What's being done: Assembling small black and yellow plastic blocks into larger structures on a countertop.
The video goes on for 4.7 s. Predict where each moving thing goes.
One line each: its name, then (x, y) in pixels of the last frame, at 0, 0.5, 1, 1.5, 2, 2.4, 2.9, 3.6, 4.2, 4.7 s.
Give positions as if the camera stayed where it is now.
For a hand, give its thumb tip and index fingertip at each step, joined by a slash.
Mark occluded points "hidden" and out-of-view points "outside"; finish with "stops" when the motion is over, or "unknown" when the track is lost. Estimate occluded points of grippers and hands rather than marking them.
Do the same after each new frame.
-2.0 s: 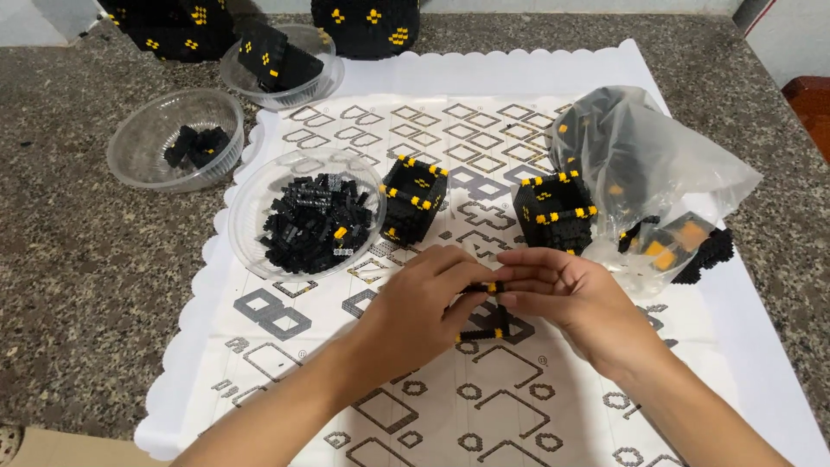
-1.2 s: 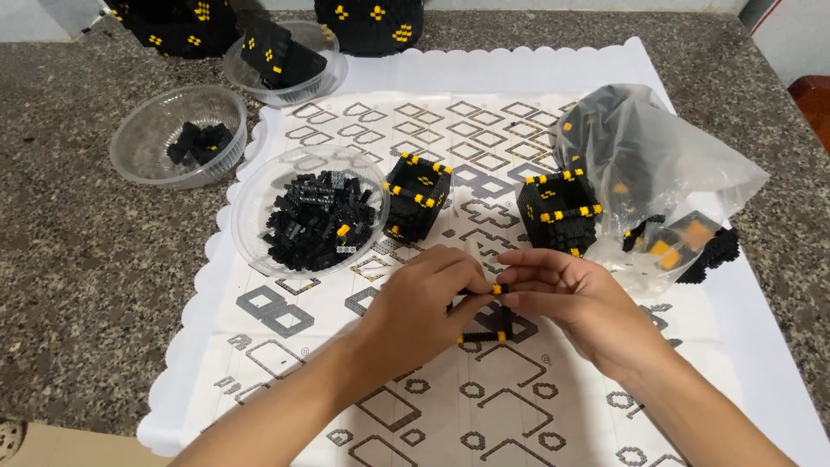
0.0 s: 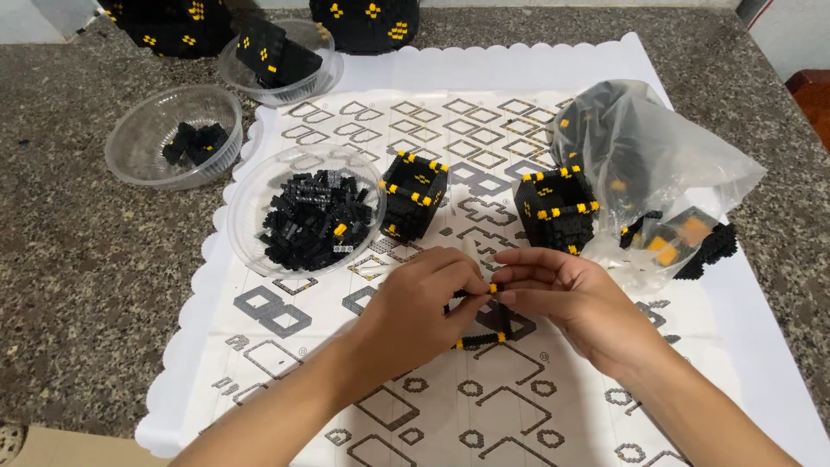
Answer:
square black and yellow block frame: (480, 315) (479, 317) (473, 316) (471, 313) (472, 315) (472, 314) (472, 313) (485, 299) stops
left hand: (483, 293)/(477, 293) (478, 294)/(475, 294) (475, 293)/(473, 291) (479, 293)/(483, 286) (480, 294)/(487, 286) (483, 294)/(487, 283) (491, 297)/(487, 283) (475, 285)/(485, 265) stops
right hand: (507, 303)/(495, 260) (507, 303)/(494, 261) (505, 305)/(496, 262) (504, 302)/(498, 258) (505, 302)/(501, 256) (506, 299)/(502, 255) (507, 299)/(505, 253) (517, 289)/(511, 249) (506, 281)/(505, 261) (507, 283)/(508, 259)

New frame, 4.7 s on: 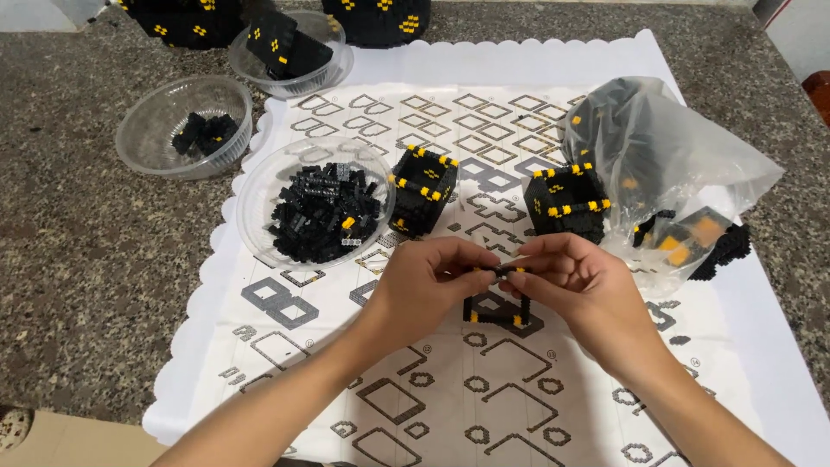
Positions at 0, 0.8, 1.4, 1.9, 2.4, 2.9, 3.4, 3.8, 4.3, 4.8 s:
square black and yellow block frame: (497, 296) (496, 296) (495, 297) (500, 291) (499, 306) (491, 315) stops
small white plastic hammer: (471, 228) (471, 228) (471, 228) (471, 228) (471, 228) (476, 247) (519, 273) (506, 248) (509, 265) (497, 278)
left hand: (491, 276)/(497, 264) (489, 273)/(498, 263) (489, 275)/(502, 267) (493, 276)/(508, 266) (490, 285)/(495, 277) (462, 252)/(472, 246) (492, 283)/(503, 282) (481, 261)/(488, 257) (483, 270)/(491, 273) (477, 285)/(487, 283)
right hand: (517, 279)/(518, 255) (517, 282)/(514, 251) (509, 288)/(513, 248) (515, 285)/(520, 244) (512, 286)/(511, 257) (513, 339)/(505, 270) (508, 339)/(510, 254) stops

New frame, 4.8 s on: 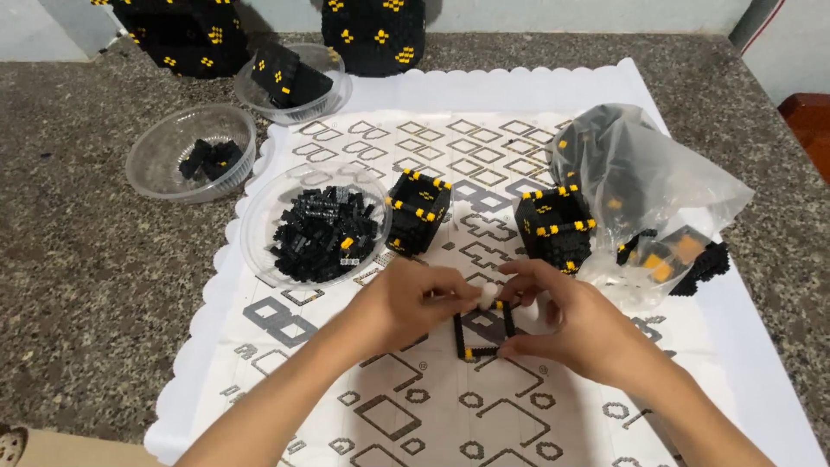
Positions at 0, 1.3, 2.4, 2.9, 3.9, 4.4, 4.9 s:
square black and yellow block frame: (485, 328) (483, 328) (485, 329) (483, 328) (491, 307) (493, 306) (499, 298)
small white plastic hammer: (485, 296) (490, 285) (473, 295) (481, 279) (465, 257) stops
left hand: (469, 303)/(479, 300) (476, 291)/(484, 287) (463, 296)/(460, 309) (470, 289)/(475, 285) (475, 291)/(477, 283) (470, 286)/(477, 275) (349, 226)/(364, 204)
right hand: (503, 354)/(500, 269) (500, 354)/(501, 274) (503, 353)/(501, 273) (500, 353)/(498, 274) (512, 292)/(508, 275) (517, 295)/(513, 274) (514, 285)/(507, 272)

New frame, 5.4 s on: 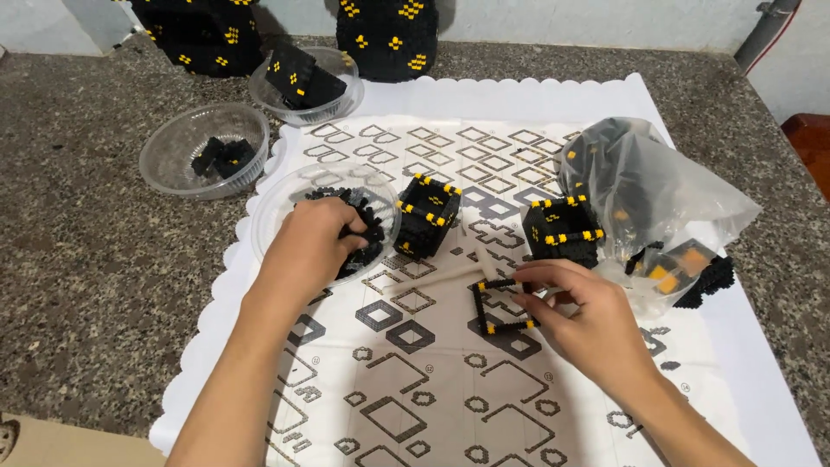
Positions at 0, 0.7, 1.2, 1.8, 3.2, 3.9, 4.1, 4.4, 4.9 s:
square black and yellow block frame: (507, 305) (541, 321) stops
tiny black block: hidden hidden hidden hidden (512, 295) (535, 269) (535, 268) (527, 275) (513, 281)
tiny black block: hidden hidden hidden hidden hidden (463, 251) (464, 251) (480, 264) (483, 269)
left hand: (361, 241)/(361, 238) (366, 218)/(363, 225) (364, 212)/(377, 202) (370, 211)/(379, 214) (503, 298)/(512, 281) (471, 265)/(477, 244) (469, 262)/(475, 244) (478, 271)/(482, 259) (481, 274)/(485, 254)
right hand: (517, 299)/(514, 283) (548, 301)/(522, 287) (552, 304)/(519, 289) (551, 301)/(518, 289) (518, 312)/(505, 289) (540, 282)/(521, 260) (542, 280)/(520, 260) (536, 285)/(513, 267) (522, 292)/(509, 283)

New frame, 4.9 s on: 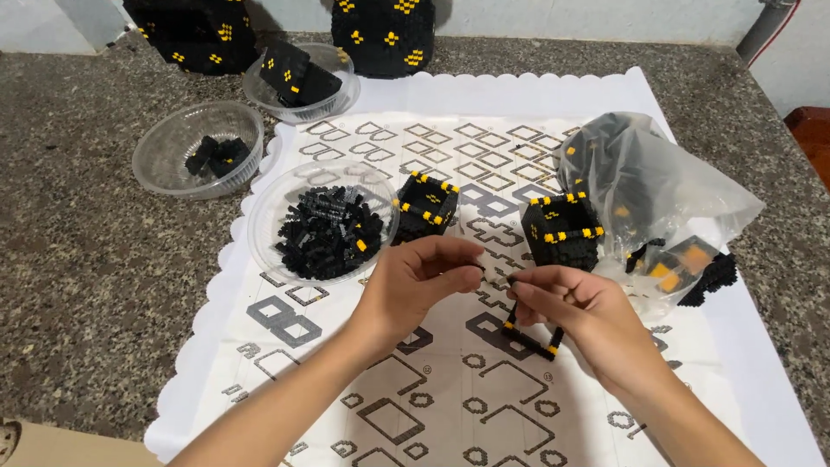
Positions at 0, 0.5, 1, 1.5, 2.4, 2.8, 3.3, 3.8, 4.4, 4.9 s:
square black and yellow block frame: (538, 322) (537, 325) (537, 326) (535, 327) (536, 330) (536, 339) stops
tiny black block: (511, 280) (511, 285) (510, 286) (507, 285) (504, 290) (501, 296) (499, 298) (497, 299) (498, 306) hidden
tiny black block: (480, 269) (486, 272) (478, 267) (477, 262) (473, 256) (480, 266) (488, 277) (489, 277) (494, 286) (497, 289)
left hand: (478, 274)/(482, 253) (484, 281)/(486, 267) (482, 277)/(491, 262) (478, 272)/(490, 254) (474, 267)/(482, 255) (485, 276)/(492, 262) (494, 283)/(499, 273) (493, 285)/(497, 276) (492, 290)/(499, 285) (497, 296)/(500, 291)
right hand: (520, 291)/(506, 282) (520, 294)/(505, 284) (516, 294)/(502, 284) (512, 299)/(501, 286) (508, 304)/(500, 288) (505, 310)/(497, 300) (504, 311)/(495, 302) (504, 314)/(494, 306) (502, 319)/(494, 312) (500, 317)/(493, 314)

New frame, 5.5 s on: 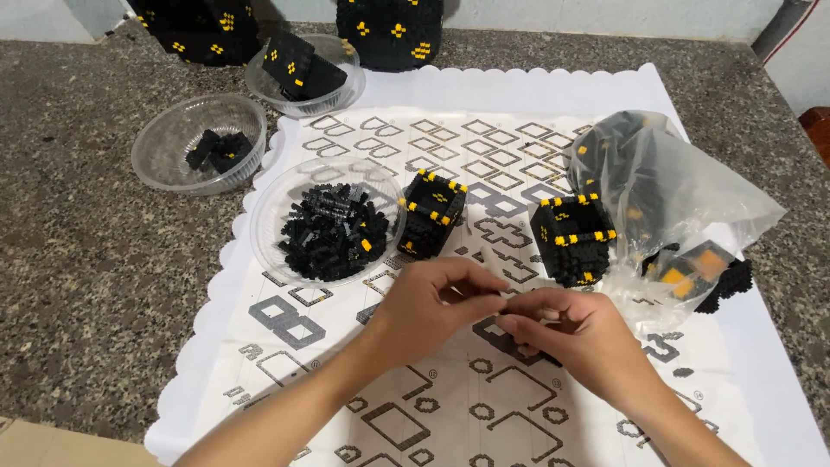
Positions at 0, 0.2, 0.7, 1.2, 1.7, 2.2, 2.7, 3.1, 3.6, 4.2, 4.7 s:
square black and yellow block frame: (537, 344) (510, 321) (514, 324) (520, 320) (522, 316) stops
small white plastic hammer: (481, 250) (481, 250) (488, 269) (490, 278) (503, 279) (515, 294) (505, 270) (509, 274) (509, 278) (508, 284) (514, 290)
left hand: (500, 301)/(504, 294) (478, 296)/(487, 292) (473, 277)/(471, 260) (466, 282)/(467, 293) (483, 284)/(489, 286) (498, 302)/(499, 307) (482, 282)/(489, 272) (483, 282)/(493, 272) (484, 286)/(493, 277) (484, 290)/(495, 284) (490, 297)/(498, 289)
right hand: (505, 324)/(497, 315) (496, 336)/(497, 294) (492, 342)/(498, 300) (499, 334)/(506, 290) (494, 333)/(519, 276) (498, 329)/(514, 277) (496, 332)/(512, 279) (494, 331)/(514, 276) (499, 326)/(516, 271) (505, 322)/(517, 267) (495, 331)/(514, 270)

